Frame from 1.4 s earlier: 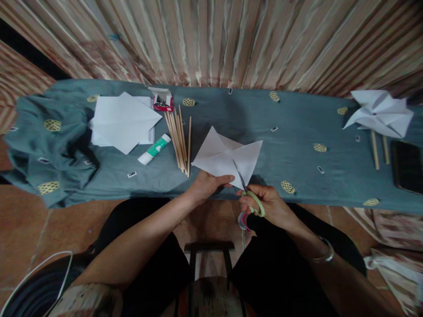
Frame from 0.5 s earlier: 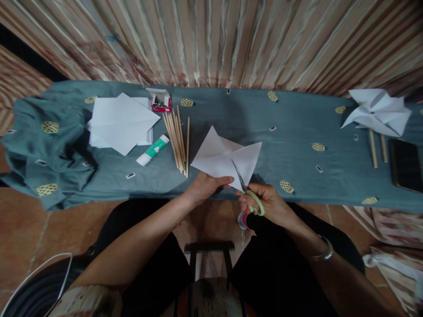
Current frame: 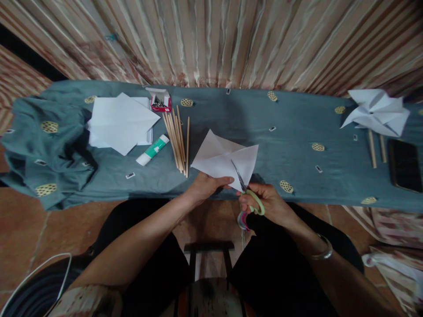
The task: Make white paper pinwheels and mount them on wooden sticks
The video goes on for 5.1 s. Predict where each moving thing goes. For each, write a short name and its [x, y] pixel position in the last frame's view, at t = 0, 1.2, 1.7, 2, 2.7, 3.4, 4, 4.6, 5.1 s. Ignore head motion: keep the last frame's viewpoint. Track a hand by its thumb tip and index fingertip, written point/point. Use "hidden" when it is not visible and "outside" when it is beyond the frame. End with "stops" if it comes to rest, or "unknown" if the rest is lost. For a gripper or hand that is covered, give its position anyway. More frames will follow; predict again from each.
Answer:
white paper square with diagonal cuts: [226, 157] [229, 144] [231, 152] stops
green-handled scissors: [245, 189] [294, 193] [288, 153] [289, 151] [285, 150] stops
green and white glue stick: [154, 150] [154, 150] [154, 150] [154, 150] [152, 147] [180, 151] [274, 147] [247, 145] [242, 146]
white glue stick cap: [142, 160] [142, 160] [142, 160] [142, 160] [151, 162] [163, 164] [206, 174] hidden hidden
left hand: [235, 179]/[229, 175] [237, 174]/[232, 156] [232, 174]/[222, 155] [216, 169]/[211, 166] [155, 151]/[156, 139] [174, 166]/[175, 160] [216, 179]/[219, 170] [231, 183]/[236, 176] [231, 185]/[235, 178]
right hand: [237, 199]/[244, 204] [309, 209]/[273, 201] [286, 159]/[296, 152] [286, 158]/[292, 154] [244, 153]/[243, 147] [207, 169]/[204, 162] [259, 149]/[254, 149] [236, 154]/[237, 147] [233, 154]/[234, 148]

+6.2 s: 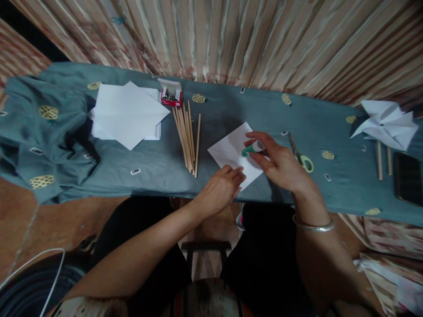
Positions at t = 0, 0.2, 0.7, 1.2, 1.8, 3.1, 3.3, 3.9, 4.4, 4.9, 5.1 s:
green and white glue stick: [253, 148] [253, 147] [253, 148] [252, 150] [254, 143] [253, 147] [270, 144] [266, 155] [249, 159] [243, 164] [236, 169]
white glue stick cap: hidden hidden hidden hidden hidden hidden hidden [233, 163] [228, 159] [227, 163] [221, 170]
left hand: [239, 187]/[244, 182] [239, 188]/[244, 182] [239, 188]/[243, 181] [240, 187]/[244, 180] [239, 187]/[244, 181] [239, 187]/[244, 182] [239, 187]/[243, 181] [242, 172]/[237, 158] [237, 170]/[232, 155] [234, 173]/[232, 158] [230, 178]/[229, 164]
right hand: [251, 155]/[244, 136] [249, 153]/[245, 138] [247, 151]/[250, 146] [250, 155]/[245, 147] [244, 146]/[252, 142] [246, 151]/[247, 145] [261, 146]/[266, 140] [276, 152]/[270, 150] [260, 156]/[257, 153] [251, 163]/[248, 160] [243, 167]/[241, 163]

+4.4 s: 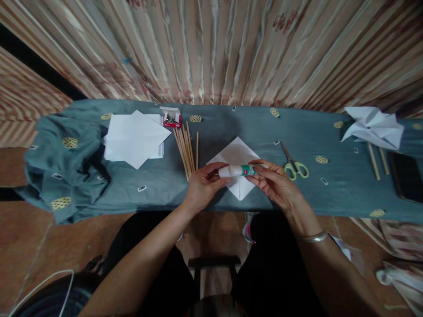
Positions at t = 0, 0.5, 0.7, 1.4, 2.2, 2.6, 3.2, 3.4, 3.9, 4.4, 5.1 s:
green and white glue stick: [244, 170] [239, 175] [233, 180] [165, 158] [167, 167] stops
white glue stick cap: [225, 172] [224, 176] [219, 182] [151, 166] [154, 175] stops
left hand: [234, 181]/[229, 167] [231, 184]/[229, 170] [228, 189]/[227, 175] [164, 166]/[159, 158] [214, 193]/[220, 183] [236, 191]/[242, 184] [236, 190]/[244, 180] [236, 191]/[245, 178] [236, 190]/[246, 175] stops
right hand: [254, 167]/[252, 164] [246, 174]/[244, 171] [239, 178]/[237, 174] [262, 163]/[261, 159] [247, 198]/[244, 183] [252, 190]/[243, 185] [248, 178]/[248, 174] [248, 177]/[247, 175] stops

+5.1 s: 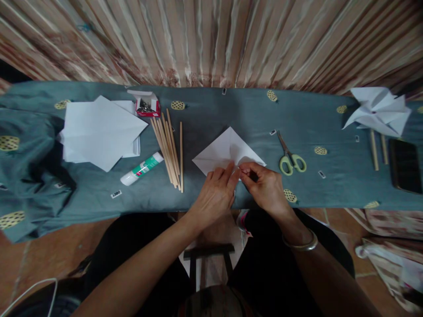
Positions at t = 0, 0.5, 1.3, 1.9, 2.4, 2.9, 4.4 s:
white paper square with diagonal cuts: [229, 159] [230, 159] [229, 160] [228, 162] [224, 172] [227, 172] [232, 175]
left hand: [229, 191]/[239, 172] [227, 191]/[238, 170] [227, 191]/[238, 164] [227, 190]/[225, 165] [207, 184]/[210, 163] [200, 182]/[211, 159] [230, 192]/[232, 178]
right hand: [241, 172]/[237, 171] [240, 172]/[237, 172] [241, 179]/[229, 168] [255, 165]/[252, 152] [258, 185]/[250, 186] [260, 186]/[252, 170] [255, 204]/[247, 186]

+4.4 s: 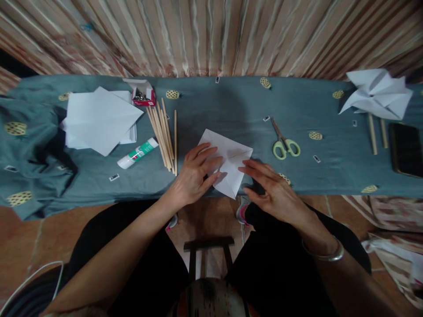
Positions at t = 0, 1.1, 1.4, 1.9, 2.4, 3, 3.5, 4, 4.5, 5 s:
left hand: [220, 174]/[223, 161] [219, 185]/[223, 174] [220, 184]/[224, 171] [218, 178]/[223, 170] [218, 177]/[226, 165] [223, 181]/[228, 168] [219, 172]/[223, 164] [214, 171]/[216, 157] [218, 183]/[214, 158] [207, 163]/[212, 141]
right hand: [246, 186]/[238, 169] [238, 173]/[233, 170] [236, 170]/[234, 163] [233, 170]/[232, 167] [234, 170]/[232, 167] [233, 170]/[232, 167] [234, 171]/[231, 167] [234, 170]/[232, 165] [242, 150]/[238, 138] [249, 166]/[245, 161]

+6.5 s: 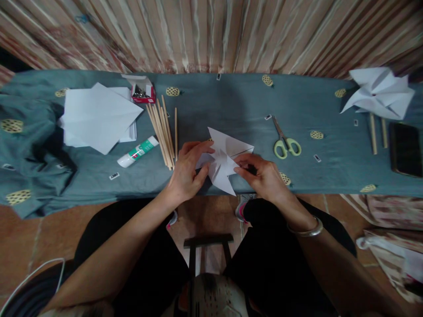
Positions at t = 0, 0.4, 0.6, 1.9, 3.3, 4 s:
left hand: [210, 163]/[215, 147] [204, 160]/[215, 148] [204, 161]/[216, 148] [216, 171]/[229, 161] [218, 159]/[224, 158] [214, 173]/[210, 150]
right hand: [236, 169]/[233, 163] [235, 166]/[231, 164] [235, 166]/[231, 162] [234, 164]/[230, 160] [235, 164]/[231, 162] [248, 146]/[243, 136]

